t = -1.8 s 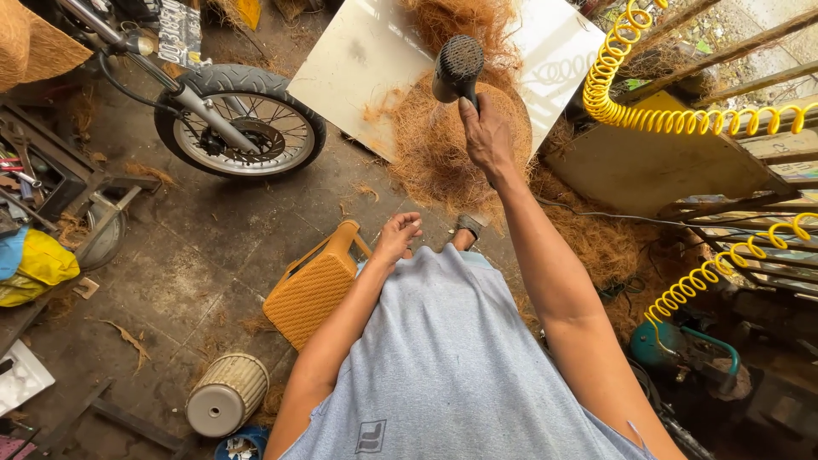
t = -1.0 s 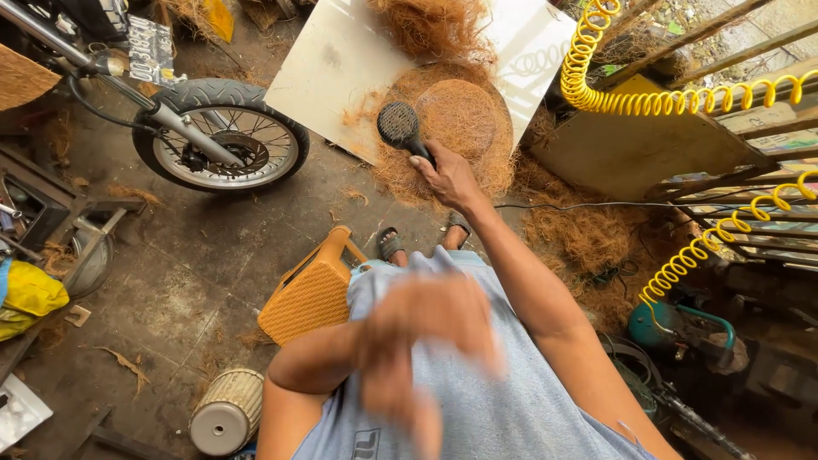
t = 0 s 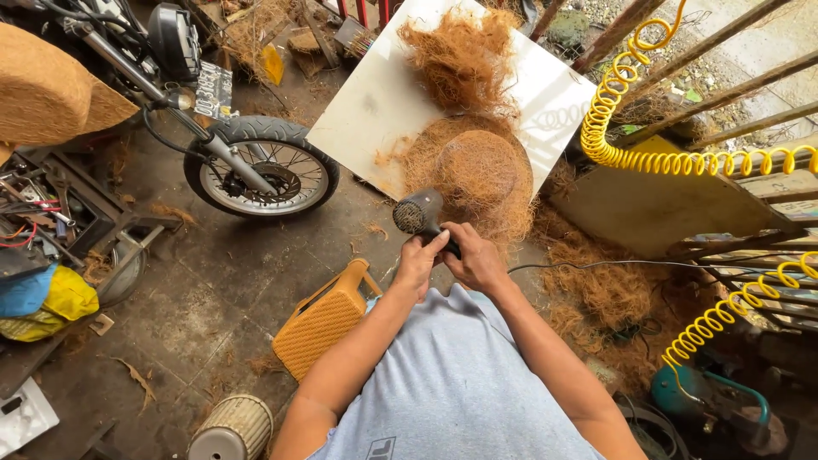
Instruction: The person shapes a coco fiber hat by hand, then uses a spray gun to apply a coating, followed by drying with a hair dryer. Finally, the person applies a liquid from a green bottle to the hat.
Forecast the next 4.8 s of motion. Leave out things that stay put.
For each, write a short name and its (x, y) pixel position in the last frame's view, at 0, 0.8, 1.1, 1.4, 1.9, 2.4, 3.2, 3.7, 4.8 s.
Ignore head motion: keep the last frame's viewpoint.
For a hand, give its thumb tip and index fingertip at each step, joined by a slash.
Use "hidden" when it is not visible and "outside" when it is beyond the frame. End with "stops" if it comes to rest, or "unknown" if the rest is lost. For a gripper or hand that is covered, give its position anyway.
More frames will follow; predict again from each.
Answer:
black hair dryer: (422, 217) (447, 253) (473, 264) (486, 256) (552, 190) (548, 205) (480, 127) (428, 158) (437, 218)
left hand: (451, 231)/(446, 232) (432, 281)/(432, 265) (431, 280)/(429, 266) (441, 272)/(440, 258) (441, 270)/(438, 256) (435, 270)/(432, 257) (432, 271)/(431, 258) (425, 271)/(422, 259) (427, 273)/(429, 261)
right hand: (444, 254)/(443, 226) (475, 287)/(478, 273) (501, 302)/(504, 287) (510, 298)/(514, 284) (545, 235)/(541, 231) (544, 246)/(538, 245) (491, 171)/(489, 177) (452, 198)/(456, 202) (468, 252)/(467, 246)

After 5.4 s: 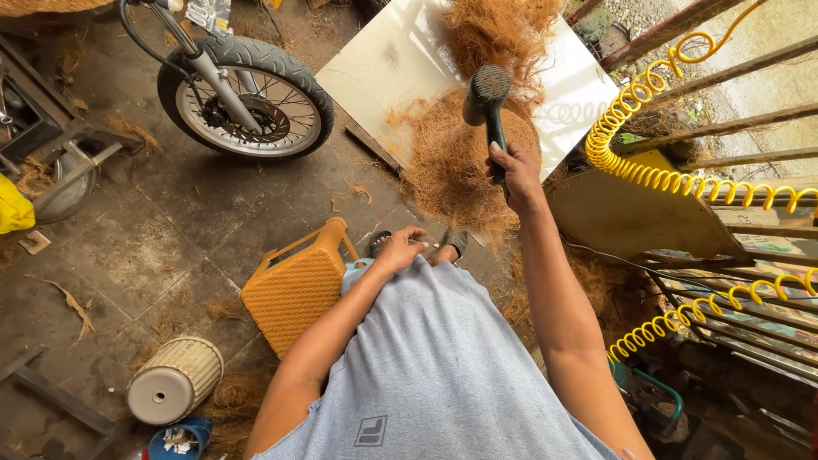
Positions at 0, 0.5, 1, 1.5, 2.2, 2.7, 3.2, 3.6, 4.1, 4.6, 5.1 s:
black hair dryer: (488, 97) (481, 96) (459, 111) (491, 98) (457, 129) (498, 221) (643, 211) outside outside outside outside
left hand: (427, 248)/(426, 235) (429, 244)/(427, 231) (427, 245)/(427, 232) (430, 247)/(431, 233) (430, 246)/(431, 234) (435, 250)/(435, 240) (477, 245)/(476, 232) (582, 246)/(583, 230) (726, 291)/(714, 278) (791, 318)/(782, 308) (789, 312)/(779, 300)
right hand: (492, 145)/(492, 152) (488, 143)/(488, 151) (472, 159)/(473, 164) (489, 149)/(487, 156) (474, 179)/(475, 181) (522, 263)/(520, 256) (617, 255)/(617, 234) (809, 207)/outside outside outside outside

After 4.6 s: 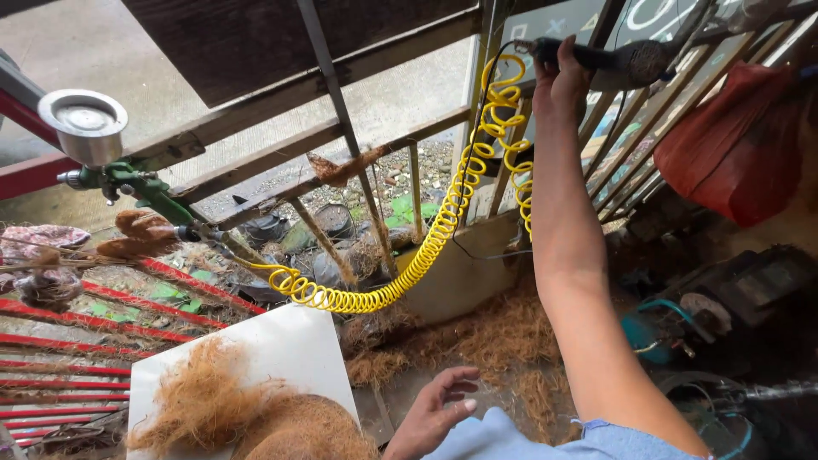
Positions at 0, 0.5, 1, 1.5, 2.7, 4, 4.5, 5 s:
black hair dryer: (620, 64) (586, 92) hidden hidden hidden hidden hidden hidden
coco fiber hat: (304, 437) (304, 437) (304, 437) (304, 437) outside outside outside outside
left hand: (475, 400)/(480, 375) (474, 389)/(476, 366) (460, 402)/(459, 376) outside outside/(243, 458) outside outside outside
right hand: (569, 41)/(584, 40) (559, 52)/(558, 71) (547, 90)/(537, 96) (407, 349)/(410, 361) (326, 454)/(313, 428) outside outside outside

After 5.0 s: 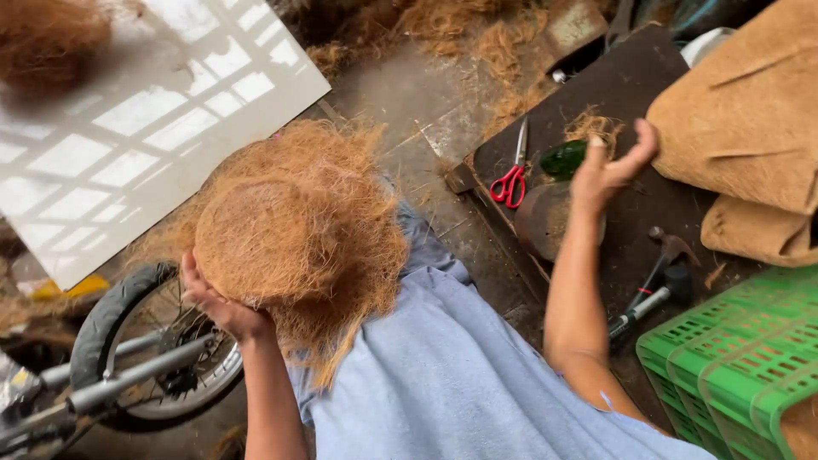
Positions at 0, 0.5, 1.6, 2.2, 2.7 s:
green glass bottle: (564, 158) (559, 151) (406, 215) (328, 290) (314, 280)
left hand: (184, 294)/(188, 241) (181, 313)/(168, 263) (278, 270)/(227, 233) (223, 219)/(201, 196) (222, 218)/(201, 198)
right hand: (592, 132)/(633, 111) (568, 133)/(578, 129) (435, 157)/(430, 149) (317, 298)/(318, 288) (304, 287)/(305, 280)

